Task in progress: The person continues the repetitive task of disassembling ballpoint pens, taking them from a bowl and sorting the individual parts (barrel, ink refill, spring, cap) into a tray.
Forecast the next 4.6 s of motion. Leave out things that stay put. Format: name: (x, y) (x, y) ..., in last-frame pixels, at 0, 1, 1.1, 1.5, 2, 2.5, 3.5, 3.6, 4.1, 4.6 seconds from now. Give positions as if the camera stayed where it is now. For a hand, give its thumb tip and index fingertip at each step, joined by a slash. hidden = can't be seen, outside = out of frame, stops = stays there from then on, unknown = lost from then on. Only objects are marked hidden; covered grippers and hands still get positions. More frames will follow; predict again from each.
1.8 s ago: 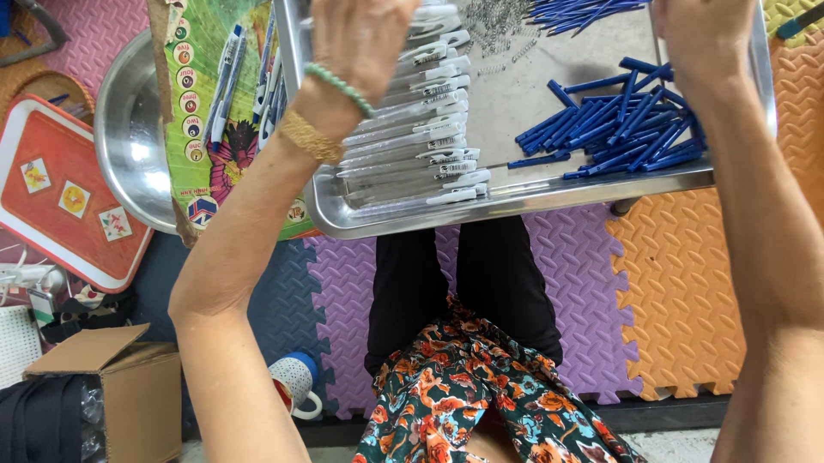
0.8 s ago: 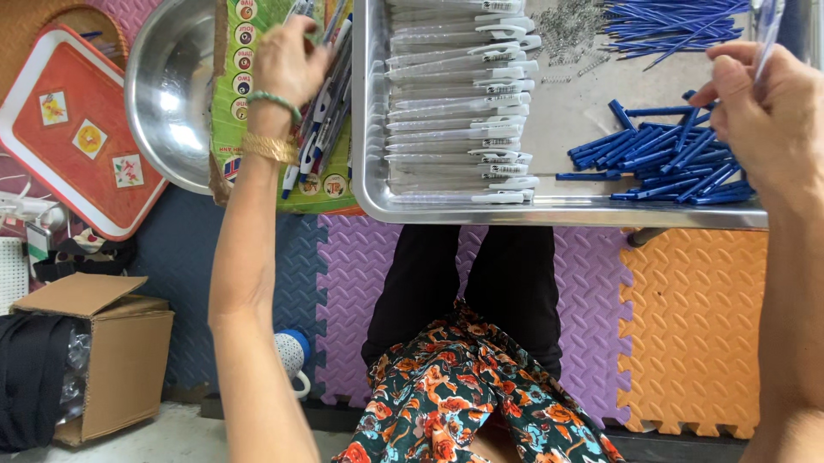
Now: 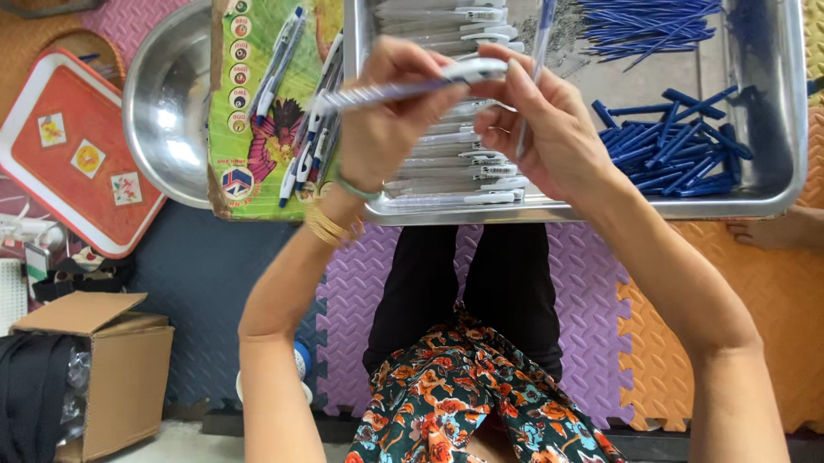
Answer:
clear pen with blue button: (538, 58) (672, 75) (671, 75) (663, 79) (687, 123) (651, 40) (631, 69) (633, 69) (728, 42) (720, 36)
white-clip ballpoint pen: (412, 87) (495, 128) (495, 128) (498, 130) (494, 139) (505, 178) (523, 64) (527, 62) (491, 17) (452, 141)
blue pen plunger: hidden (524, 44) (524, 45) (527, 50) (533, 65) (569, 100) hidden hidden hidden hidden
thin blue ink refill: hidden hidden hidden hidden hidden hidden (600, 101) (595, 96) (653, 41) hidden
left hand: (458, 88)/(433, 70) (500, 142)/(514, 102) (502, 142)/(515, 100) (506, 145)/(515, 99) (503, 155)/(517, 116) (505, 195)/(539, 124) (535, 71)/(537, 89) (542, 70)/(535, 83) (494, 17)/(494, 45) (457, 150)/(466, 136)
right hand: (517, 71)/(485, 57) (530, 99)/(543, 97) (528, 99)/(542, 98) (520, 102)/(535, 103) (567, 98)/(558, 113) (608, 42)/(591, 77) (604, 74)/(578, 85) (602, 80)/(585, 89) (681, 41)/(680, 56) unknown

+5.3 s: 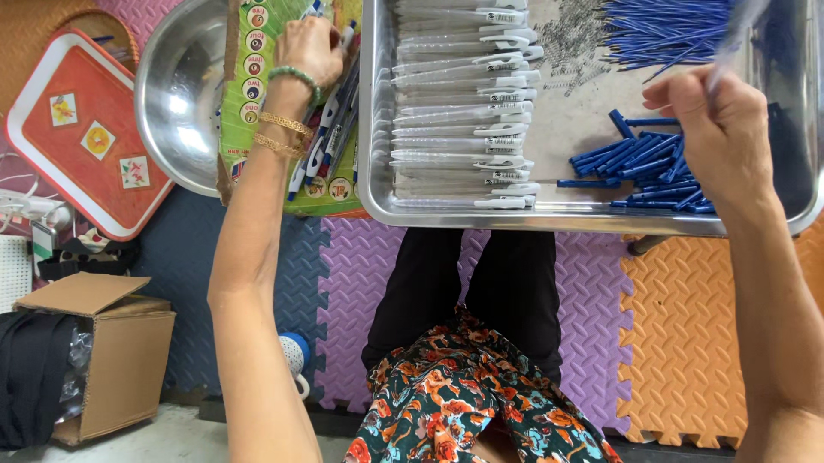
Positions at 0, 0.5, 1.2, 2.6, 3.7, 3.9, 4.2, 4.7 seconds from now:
clear pen with blue button: (736, 36) (712, 109) (685, 127) (798, 62) outside outside outside outside
white-clip ballpoint pen: (313, 13) (418, 93) (510, 134) (489, 188) (467, 173) (429, 158) (457, 121) (502, 84)
blue pen plunger: hidden hidden (539, 52) (706, 94) hidden hidden hidden hidden
thin blue ink refill: hidden hidden hidden (562, 105) (604, 76) (678, 65) (609, 60) (582, 63)
left hand: (336, 53)/(335, 49) (426, 84)/(428, 23) (520, 148)/(526, 87) (492, 198)/(534, 126) (473, 182)/(513, 121) (440, 152)/(481, 110) (476, 113)/(489, 102) (524, 111)/(523, 99)
right hand: (679, 73)/(652, 93) (593, 107)/(596, 112) (534, 117)/(546, 115) (747, 56)/(718, 85) (698, 19)/(676, 30) outside/(714, 3) (698, 3)/(675, 26) (655, 7)/(639, 28)

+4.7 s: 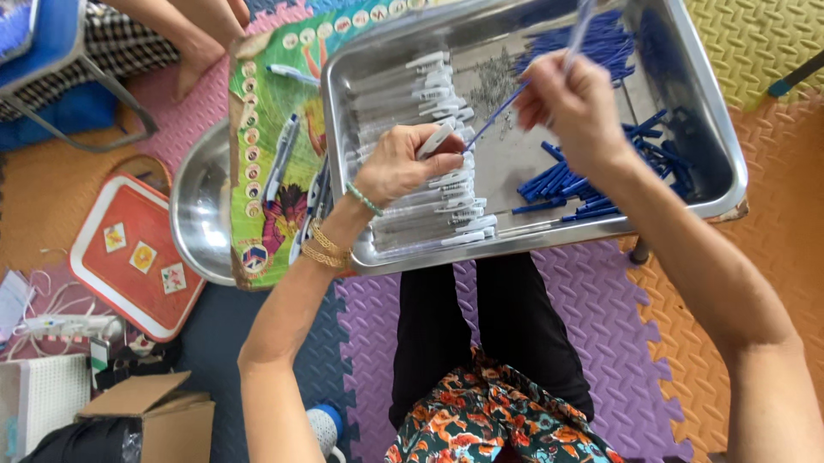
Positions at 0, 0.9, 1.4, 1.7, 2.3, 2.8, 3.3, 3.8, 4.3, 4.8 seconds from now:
clear pen with blue button: (577, 39) (650, 30) (639, 41) (646, 39) (655, 87) (562, 110) (546, 105) (506, 202) (547, 94) (668, 40)
white-clip ballpoint pen: (299, 76) (299, 76) (290, 79) (301, 76) (344, 106) (403, 138) (417, 151) (429, 162) (421, 183) (413, 212)
blue pen plunger: hidden hidden hidden hidden (325, 30) (400, 58) (427, 74) (443, 89) (506, 81) (582, 72)
left hand: (461, 162)/(460, 153) (347, 134)/(365, 119) (320, 79)/(321, 88) (315, 88)/(301, 77) (361, 130)/(360, 101) (423, 164)/(418, 118) (435, 176)/(427, 119) (445, 168)/(438, 130) (439, 195)/(444, 138) (425, 224)/(439, 156)
right hand: (535, 65)/(530, 82) (620, 67)/(612, 62) (618, 86)/(608, 84) (621, 83)/(608, 88) (580, 122)/(564, 157) (451, 138)/(457, 131) (441, 131)/(445, 125) (446, 148)/(442, 150) (451, 110)/(441, 108) (602, 35)/(588, 56)

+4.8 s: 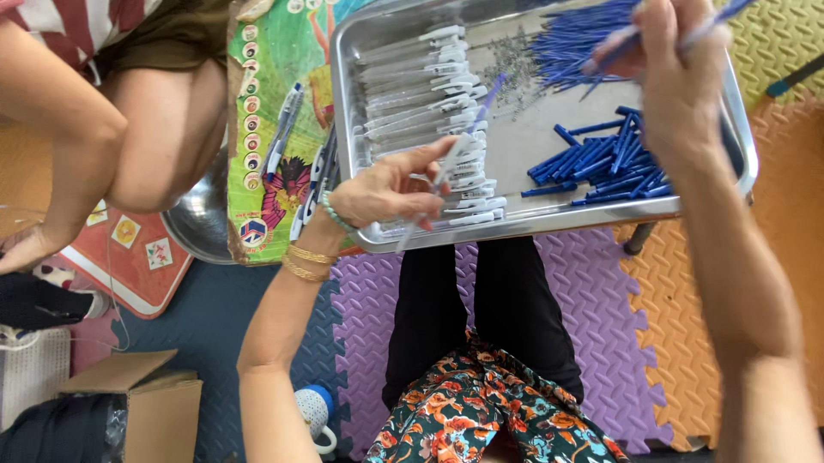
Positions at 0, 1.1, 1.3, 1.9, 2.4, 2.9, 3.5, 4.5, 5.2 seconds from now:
clear pen with blue button: (711, 23) (635, 46) (566, 78) (427, 144) (420, 161) (507, 44) (638, 69) (635, 89) (602, 98)
white-clip ballpoint pen: (431, 193) (389, 123) (410, 120) (419, 107) (419, 107) (425, 114) (425, 114) (425, 114) hidden
white-clip ballpoint pen: (283, 131) (283, 131) (283, 131) (283, 131) (283, 131) (291, 115) (309, 136) (318, 97) (448, 128)
blue pen plunger: hidden hidden hidden hidden hidden hidden hidden (300, 47) (480, 40)
thin blue ink refill: (489, 100) (532, 83) (599, 76) hidden hidden hidden hidden hidden hidden
left hand: (440, 206)/(457, 136) (396, 128)/(398, 116) (401, 124)/(417, 113) (421, 116)/(434, 101) (425, 115)/(434, 98) (299, 128)/(291, 123) (296, 158)/(302, 143) (317, 70)/(314, 43) (449, 136)/(468, 95)
right hand: (642, 15)/(622, 37) (578, 45)/(565, 60) (631, 7)/(615, 30) (453, 123)/(438, 118) (445, 115)/(453, 113) (541, 62)/(553, 62) (591, 70)/(574, 109) (535, 108)/(535, 106) (487, 104)/(499, 99)

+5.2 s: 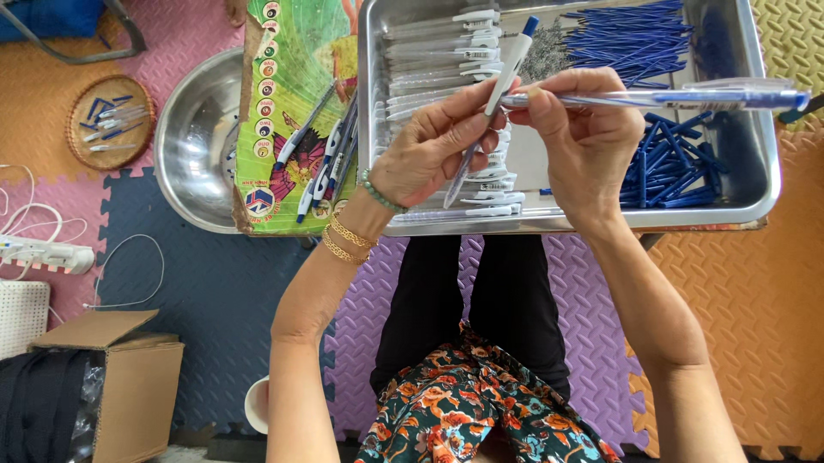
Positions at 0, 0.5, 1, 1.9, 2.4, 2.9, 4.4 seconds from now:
clear pen with blue button: (657, 99) (662, 106) (534, 214) (717, 86) (723, 81) (727, 77) (685, 66)
white-clip ballpoint pen: (489, 113) (496, 119) (493, 121) (498, 133) (511, 155) (510, 144) (483, 37)
blue pen plunger: (530, 26) (533, 30) (526, 35) (545, 73) (678, 54) hidden hidden
thin blue ink refill: hidden hidden hidden hidden (592, 100) (605, 79) (636, 81)
left hand: (483, 123)/(507, 82) (486, 129)/(499, 85) (487, 130)/(500, 88) (490, 147)/(510, 108) (501, 167)/(528, 133) (501, 156)/(525, 124) (475, 40)/(506, 27)
right hand: (534, 93)/(545, 89) (547, 93)/(554, 94) (511, 137)/(508, 121) (590, 80)/(568, 87) (728, 15)/(697, 32) (671, 95)/(654, 88) (675, 19)/(670, 26)

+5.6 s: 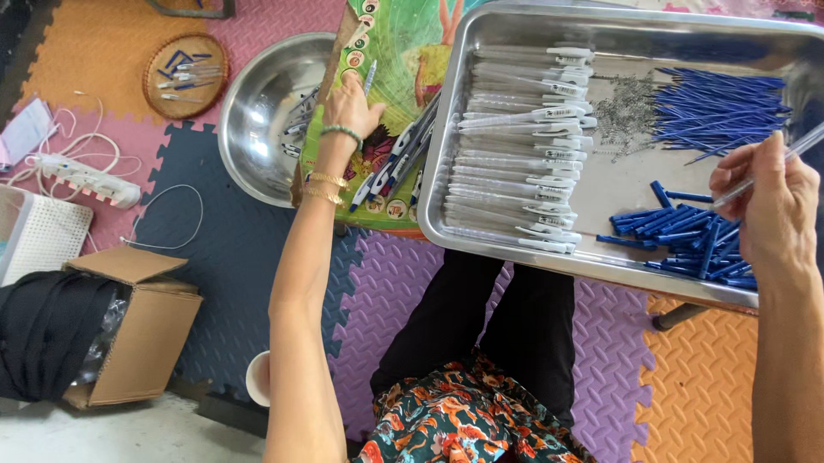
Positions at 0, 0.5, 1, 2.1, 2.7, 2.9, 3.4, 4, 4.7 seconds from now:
clear pen with blue button: (779, 159) (775, 139) (557, 157) (711, 157) (786, 150) (690, 110) (704, 123) (716, 135) hidden
white-clip ballpoint pen: (368, 84) (372, 63) (541, 113) (562, 163) (562, 182) (564, 195) (541, 217) (609, 167) (556, 119)
blue pen plunger: hidden hidden (532, 35) (575, 96) (594, 121) (631, 125) (744, 137) hidden hidden
thin blue ink refill: hidden hidden hidden hidden hidden hidden (623, 143) (662, 124) (722, 143)
left hand: (381, 108)/(359, 94) (374, 72)/(369, 69) (508, 150)/(529, 134) (548, 182)/(562, 141) (545, 197)/(566, 166) (545, 207)/(571, 168) (524, 229)/(572, 170) (583, 178)/(624, 137) (514, 143)/(533, 132)
right hand: (773, 130)/(720, 166) (680, 154)/(653, 171) (524, 194)/(498, 209) (575, 148)/(588, 151) (663, 119)/(618, 128) (608, 125)/(584, 120) (799, 96)/(764, 110) (704, 101)/(686, 111) (760, 97)/(729, 103)

